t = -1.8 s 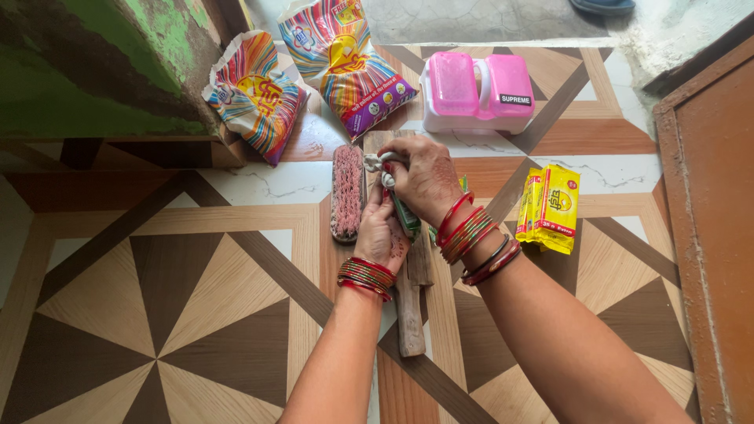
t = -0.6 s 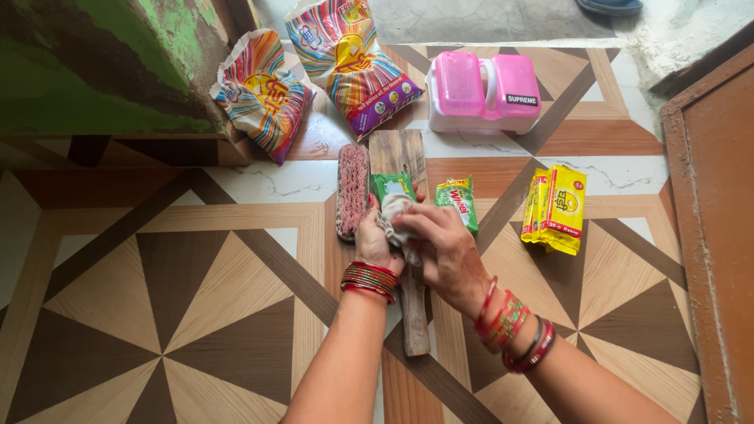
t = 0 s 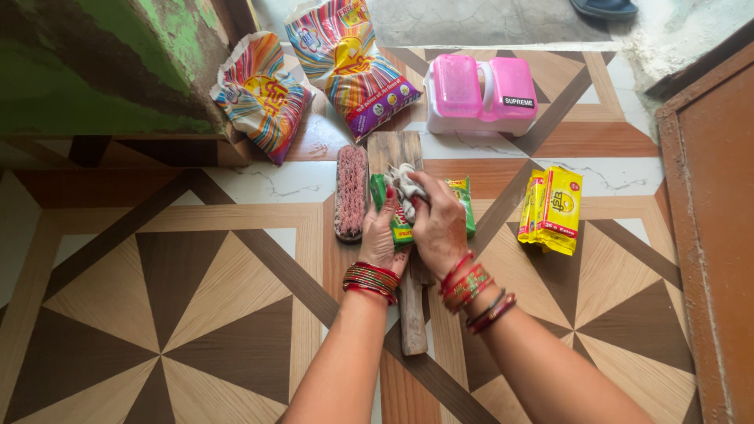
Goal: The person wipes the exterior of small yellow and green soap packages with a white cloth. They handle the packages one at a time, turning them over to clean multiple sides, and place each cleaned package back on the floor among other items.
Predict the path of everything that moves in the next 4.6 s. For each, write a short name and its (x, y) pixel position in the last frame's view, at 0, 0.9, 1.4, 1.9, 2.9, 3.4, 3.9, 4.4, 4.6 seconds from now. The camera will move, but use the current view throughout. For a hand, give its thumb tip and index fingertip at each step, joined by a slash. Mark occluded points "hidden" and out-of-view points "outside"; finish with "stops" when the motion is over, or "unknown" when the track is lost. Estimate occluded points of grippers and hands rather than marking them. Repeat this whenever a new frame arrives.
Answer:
green Wheel soap package: (392, 212) (408, 188) (400, 197) (399, 194) (401, 201) (392, 222) (397, 215) (395, 221) (399, 212)
white cloth: (406, 186) (445, 199) (413, 190) (414, 202) (425, 211) (401, 181) (391, 170) (392, 178) (406, 171)
left hand: (383, 191)/(397, 181) (404, 185)/(393, 177) (391, 186)/(392, 169) (396, 191)/(392, 169) (385, 183)/(395, 171) (383, 195)/(405, 182) stops
right hand: (417, 198)/(410, 174) (425, 210)/(439, 176) (425, 206)/(414, 185) (426, 220)/(415, 199) (435, 214)/(425, 201) (407, 231)/(398, 188) (403, 189)/(390, 162) (409, 207)/(392, 175) (420, 197)/(409, 169)

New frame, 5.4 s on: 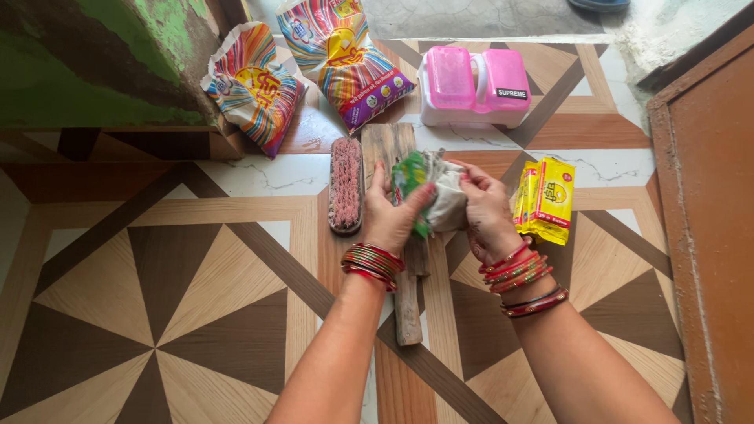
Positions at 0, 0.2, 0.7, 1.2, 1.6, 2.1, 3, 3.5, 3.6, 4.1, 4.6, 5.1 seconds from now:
green Wheel soap package: (412, 186) (407, 191) (402, 195) (402, 196) (402, 197) (405, 194) (404, 196) (411, 194) (411, 190) (410, 205) (412, 189) (397, 207)
white cloth: (445, 193) (450, 175) (424, 191) (384, 181) (409, 184) (443, 166) (420, 176) (444, 175) (451, 176) (480, 171) (377, 197) (417, 178)
left hand: (431, 186)/(377, 160) (433, 209)/(366, 151) (427, 211)/(362, 161) (402, 185)/(383, 171) (420, 199)/(381, 166) (426, 209)/(382, 166) (436, 212)/(379, 164) (431, 210)/(389, 166) (420, 198)/(410, 177) (384, 191)/(405, 178) (338, 190)/(383, 182) (381, 196)/(397, 176)
right hand: (463, 172)/(449, 161) (475, 158)/(464, 146) (430, 191)/(418, 170) (392, 182)/(380, 158) (413, 187)/(403, 170) (464, 147)/(456, 131) (409, 174)/(411, 163) (427, 176)/(429, 158) (437, 170)/(441, 153) (471, 159)/(476, 153) (374, 229)/(366, 197) (422, 204)/(411, 180)

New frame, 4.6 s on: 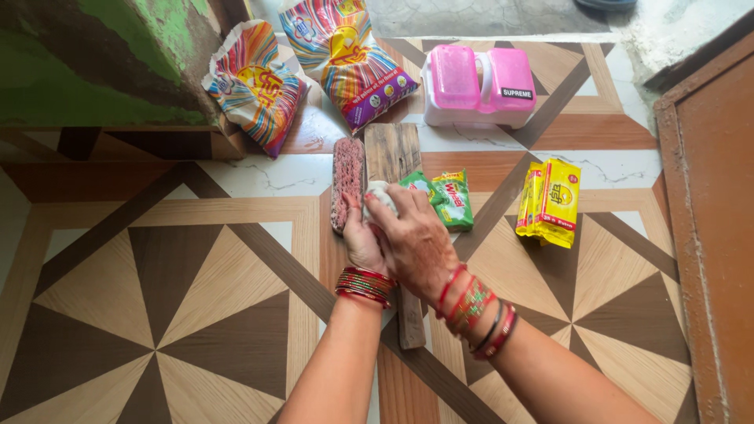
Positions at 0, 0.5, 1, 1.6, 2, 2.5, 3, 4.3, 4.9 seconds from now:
green Wheel soap package: (415, 191) (400, 208) (404, 195) (412, 189) (406, 202) (400, 207) (401, 214) (405, 209) (414, 174)
white cloth: (379, 198) (420, 180) (397, 212) (378, 197) (412, 223) (415, 185) (414, 191) (420, 185) (388, 202)
left hand: (341, 192)/(386, 183) (383, 197)/(400, 178) (364, 189)/(397, 179) (365, 194)/(396, 183) (358, 192)/(399, 176) (370, 194)/(396, 180) (375, 197)/(400, 183) (400, 196)/(404, 183) (415, 201)/(408, 177)
right hand: (377, 230)/(369, 198) (425, 206)/(414, 181) (402, 253)/(380, 221) (378, 232)/(367, 198) (415, 247)/(410, 240) (429, 209)/(416, 175) (428, 215)/(411, 183) (435, 202)/(418, 176) (406, 216)/(389, 194)

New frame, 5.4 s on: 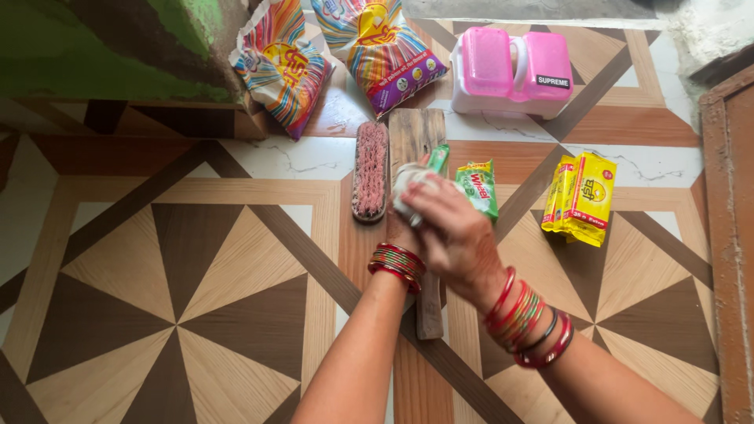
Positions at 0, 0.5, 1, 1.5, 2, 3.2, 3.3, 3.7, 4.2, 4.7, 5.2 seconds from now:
green Wheel soap package: (436, 163) (434, 160) (426, 181) (415, 193) (416, 187) (409, 197) (408, 197) (411, 189) (405, 184) (403, 180) (404, 174)
white cloth: (410, 188) (412, 184) (423, 174) (429, 159) (430, 153) (419, 169) (419, 165) (422, 158) (424, 159) (427, 156) (412, 170)
left hand: (437, 192)/(428, 175) (440, 192)/(434, 175) (446, 198)/(438, 176) (436, 198)/(431, 166) (436, 194)/(425, 159) (436, 191)/(427, 173) (435, 192)/(426, 173) (430, 194)/(414, 166) (425, 194)/(416, 155) (381, 167)/(407, 166) (377, 166)/(407, 169)
right hand: (422, 223)/(409, 196) (426, 213)/(409, 184) (439, 203)/(418, 172) (435, 181)/(421, 152) (439, 176)/(426, 145) (432, 201)/(412, 172) (428, 196)/(412, 166) (434, 179)/(418, 151) (437, 183)/(428, 146) (444, 166)/(436, 138) (414, 206)/(407, 186)

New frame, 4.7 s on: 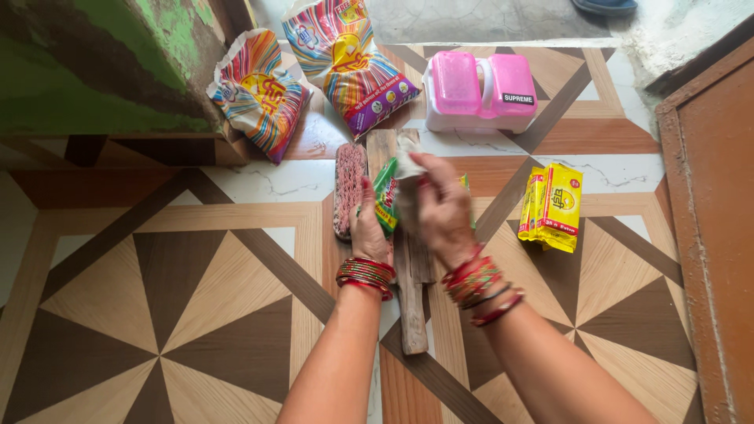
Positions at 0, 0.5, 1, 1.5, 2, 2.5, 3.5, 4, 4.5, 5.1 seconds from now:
green Wheel soap package: (386, 194) (387, 188) (386, 178) (390, 178) (386, 195) (400, 195) (400, 198) (417, 208) (424, 200) (412, 198)
white cloth: (408, 171) (393, 185) (393, 189) (392, 196) (415, 181) (440, 187) (416, 199) (439, 186) (448, 184) (438, 204)
left hand: (364, 182)/(389, 180) (359, 182)/(390, 182) (361, 183)/(391, 187) (360, 184)/(388, 185) (377, 185)/(386, 178) (408, 203)/(406, 192) (396, 201)/(394, 180) (417, 209)/(407, 182) (428, 206)/(412, 174) (426, 201)/(393, 171)
right hand: (424, 180)/(415, 153) (397, 220)/(389, 201) (398, 220)/(388, 197) (394, 228)/(385, 202) (421, 177)/(420, 165) (429, 193)/(431, 179) (423, 211)/(414, 180) (443, 177)/(433, 162) (451, 180)/(442, 165) (444, 193)/(417, 188)

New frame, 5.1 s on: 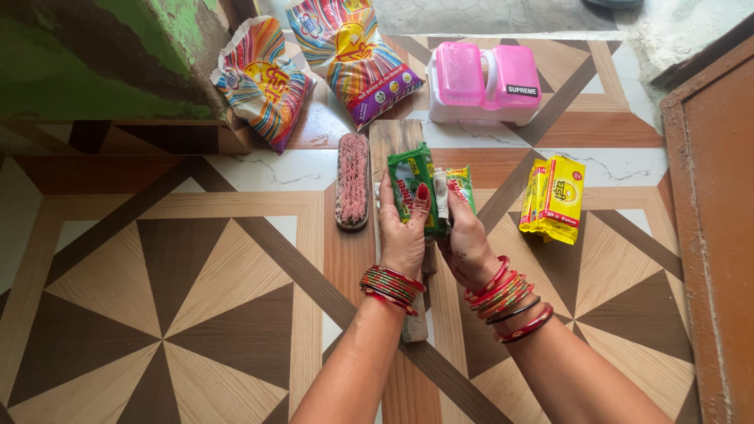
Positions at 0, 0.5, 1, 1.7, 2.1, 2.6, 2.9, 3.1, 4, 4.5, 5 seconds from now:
green Wheel soap package: (416, 188) (427, 199) (406, 206) (409, 207) (410, 197) (403, 196) (391, 206) (397, 203) (399, 201) (396, 202) (386, 203)
white cloth: (442, 194) (458, 194) (456, 212) (405, 176) (435, 174) (428, 172) (404, 179) (421, 181) (432, 174) (430, 195) (410, 196)
left hand: (429, 191)/(396, 161) (418, 187)/(419, 173) (412, 187)/(410, 170) (437, 203)/(390, 174) (431, 203)/(407, 172) (424, 208)/(401, 177) (423, 205)/(408, 178) (417, 207)/(404, 178) (348, 186)/(389, 168) (370, 190)/(375, 174) (386, 197)/(375, 178)
right hand: (448, 184)/(421, 178) (448, 196)/(430, 195) (477, 177)/(449, 196) (417, 190)/(409, 168) (440, 163)/(440, 153) (428, 176)/(425, 159) (413, 196)/(406, 177) (426, 185)/(421, 171) (437, 184)/(438, 169) (438, 211)/(432, 191) (414, 205)/(412, 186)

